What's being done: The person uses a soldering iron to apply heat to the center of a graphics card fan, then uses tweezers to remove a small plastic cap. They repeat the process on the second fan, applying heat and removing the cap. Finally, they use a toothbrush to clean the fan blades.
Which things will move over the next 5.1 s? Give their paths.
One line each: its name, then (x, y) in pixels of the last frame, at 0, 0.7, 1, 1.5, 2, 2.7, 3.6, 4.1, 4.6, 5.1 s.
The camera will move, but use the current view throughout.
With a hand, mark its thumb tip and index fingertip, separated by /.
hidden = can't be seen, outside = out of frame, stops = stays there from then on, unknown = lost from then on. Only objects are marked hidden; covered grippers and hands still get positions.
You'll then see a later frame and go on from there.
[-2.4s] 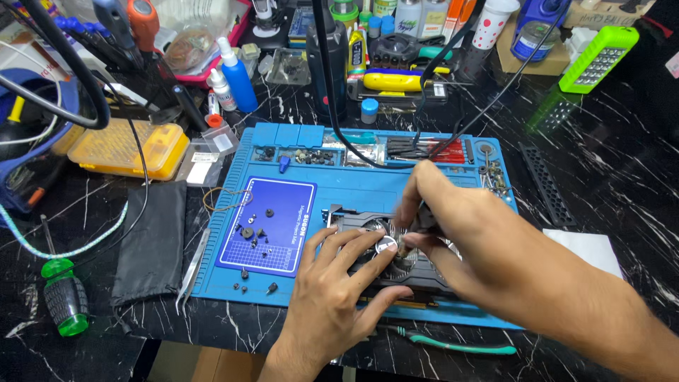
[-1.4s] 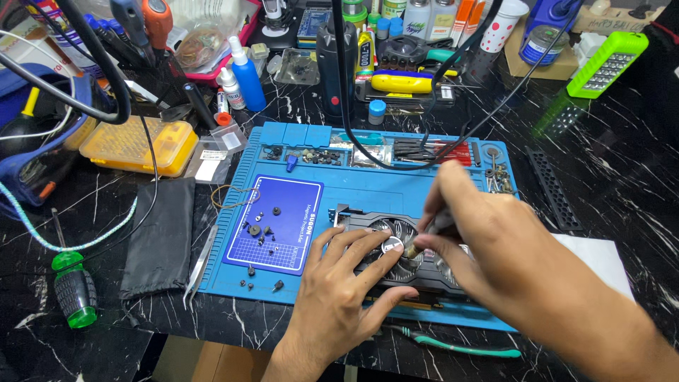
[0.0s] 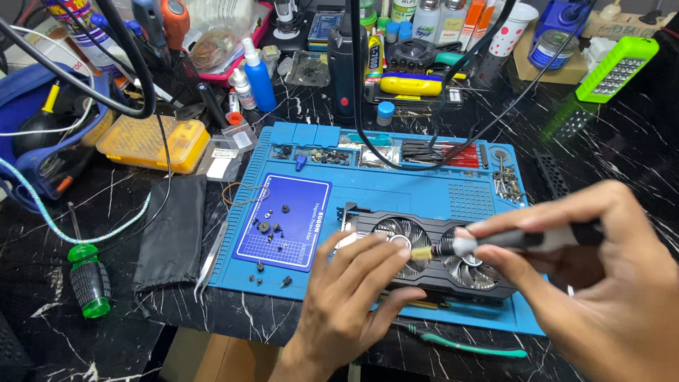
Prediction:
grey and black precision screwdriver: (515, 241) (496, 286) (488, 289) (497, 294) (498, 300) (476, 300) (467, 303) (509, 251) (479, 191) (450, 198)
left hand: (424, 291)/(407, 255) (389, 299)/(404, 288) (380, 305)/(399, 291) (373, 281)/(376, 277) (369, 282)/(377, 278) (361, 281)/(373, 280) (352, 283)/(364, 277) (352, 270)/(346, 253) (394, 282)/(377, 256) (392, 275)/(376, 245)
right hand: (484, 248)/(532, 230) (479, 282)/(529, 280) (470, 280)/(513, 282) (497, 282)/(543, 290) (502, 297)/(552, 300) (478, 292)/(524, 299) (474, 294)/(511, 306) (503, 239)/(562, 227) (454, 195)/(486, 143) (427, 212)/(450, 157)

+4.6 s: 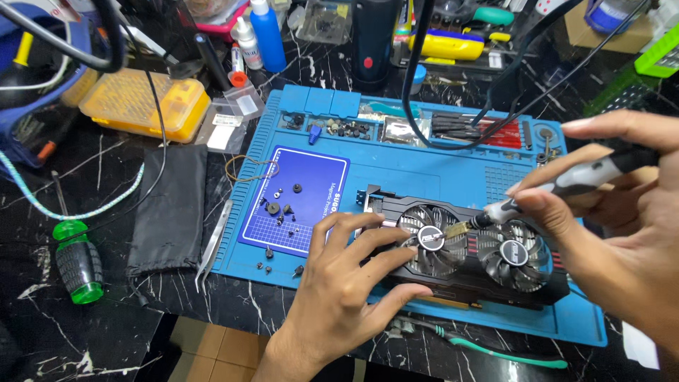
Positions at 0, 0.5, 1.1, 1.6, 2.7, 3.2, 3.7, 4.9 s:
grey and black precision screwdriver: (554, 189) (511, 194) (490, 208) (480, 215) (441, 213) (447, 210) (442, 207) (457, 211)
left hand: (429, 287)/(410, 256) (427, 279)/(408, 242) (426, 282)/(408, 221) (427, 283)/(409, 222) (427, 285)/(410, 227) stops
right hand: (518, 191)/(572, 125) (479, 209)/(515, 141) (461, 232)/(494, 164) (452, 234)/(481, 173) (439, 242)/(424, 196) (408, 216)/(457, 191) (429, 229)/(436, 193) (436, 232)/(436, 181)

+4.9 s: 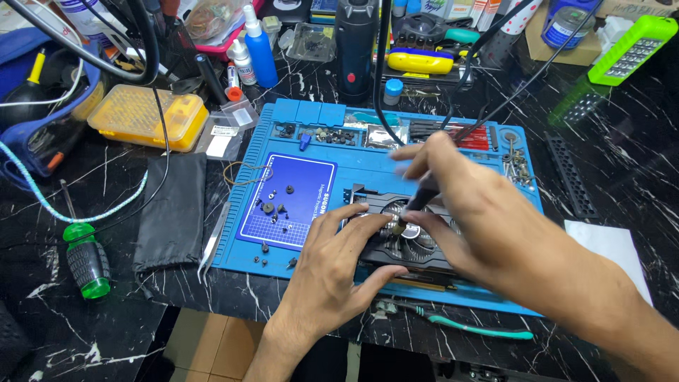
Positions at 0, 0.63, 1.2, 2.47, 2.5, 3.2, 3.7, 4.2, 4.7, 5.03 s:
grey and black precision screwdriver: (421, 197) (417, 197) (419, 197) (425, 194) (425, 194) (486, 201) (602, 186) (605, 200) (584, 222) (571, 213)
left hand: (405, 268)/(389, 215) (405, 268)/(389, 216) (406, 268)/(389, 215) (407, 270)/(393, 216) (408, 270)/(393, 216) (405, 271)/(391, 219) (424, 276)/(415, 234) (494, 285)/(485, 235) (495, 271)/(491, 238) (491, 272)/(487, 238)
right hand: (405, 217)/(403, 174) (400, 214)/(419, 184) (393, 217)/(420, 183) (408, 215)/(416, 192) (408, 213)/(418, 190) (453, 217)/(482, 187) (580, 178)/(640, 163) (600, 183)/(594, 191) (570, 222)/(613, 205) (537, 206)/(580, 176)

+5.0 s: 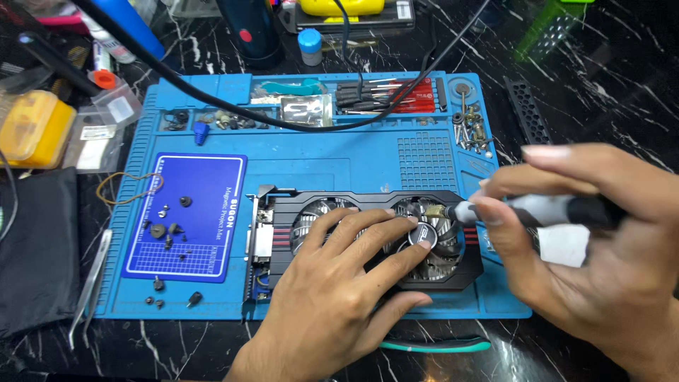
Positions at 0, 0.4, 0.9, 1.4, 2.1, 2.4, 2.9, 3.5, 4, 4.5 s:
grey and black precision screwdriver: (525, 211) (476, 183) (459, 181) (460, 179) (443, 188) (439, 171) (460, 162) (458, 162) (453, 163) (451, 180)
left hand: (430, 293)/(423, 246) (428, 297)/(421, 252) (430, 300)/(421, 255) (430, 300)/(423, 253) (428, 303)/(423, 258) (427, 302)/(423, 257) (428, 301)/(412, 240) (453, 188)/(462, 196) (450, 190)/(446, 184) (462, 180)/(412, 211)
right hand: (481, 202)/(536, 157) (440, 179)/(468, 126) (423, 185)/(431, 133) (423, 182)/(431, 136) (383, 185)/(466, 155) (404, 175)/(400, 153) (427, 136)/(447, 116) (429, 175)/(406, 133) (406, 159)/(450, 126) (429, 187)/(416, 156)

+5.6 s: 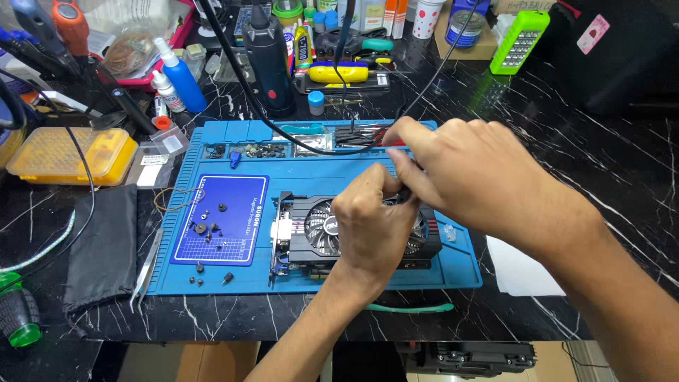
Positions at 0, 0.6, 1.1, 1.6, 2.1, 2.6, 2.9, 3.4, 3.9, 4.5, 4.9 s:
grey and black precision screwdriver: (412, 175) (416, 164) (416, 163) (416, 162) (414, 163) (416, 161) (418, 162) (417, 162) (420, 161) (419, 157) (411, 160)
left hand: (416, 177)/(392, 204) (411, 183)/(417, 171) (408, 186)/(382, 183) (415, 187)/(412, 174) (423, 183)/(424, 155) (417, 181)/(393, 167) (418, 184)/(425, 186) (426, 176)/(401, 174) (417, 190)/(404, 186) (415, 182)/(419, 174) (408, 187)/(411, 193)
right hand: (393, 159)/(401, 140) (406, 176)/(390, 147) (379, 165)/(393, 146) (423, 171)/(413, 139) (402, 163)/(401, 140) (380, 167)/(405, 145) (413, 174)/(413, 156) (404, 163)/(410, 144) (390, 169)/(409, 138) (401, 167)/(404, 135) (404, 175)/(389, 140)

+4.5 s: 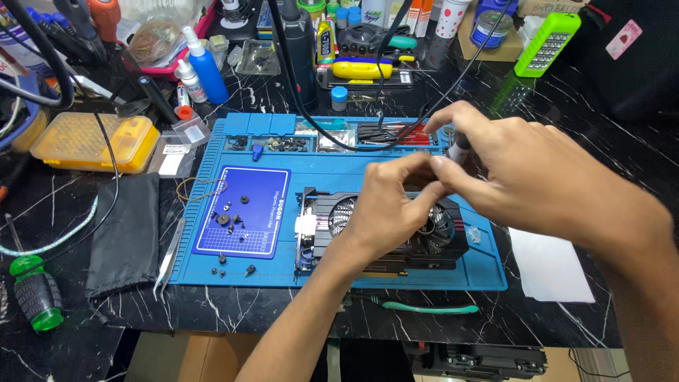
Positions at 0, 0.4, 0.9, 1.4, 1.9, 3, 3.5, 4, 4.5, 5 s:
grey and black precision screwdriver: (456, 154) (448, 157) (455, 160) (455, 167) (453, 168) (521, 183) (524, 200) (521, 208) (565, 217) (563, 232)
left hand: (451, 180)/(454, 172) (444, 184)/(446, 190) (459, 181)/(436, 159) (451, 256)/(415, 198) (438, 244)/(414, 206) (412, 212)/(405, 197) (387, 214)/(383, 207) (410, 228)/(407, 226) (451, 260)/(440, 219) (441, 260)/(432, 227)
right hand: (439, 163)/(440, 131) (441, 172)/(425, 136) (445, 167)/(437, 137) (447, 181)/(435, 152) (454, 181)/(439, 148) (512, 183)/(542, 166) (552, 176)/(569, 175) (545, 186)/(561, 189) (587, 198)/(607, 195) (574, 204)/(596, 209)

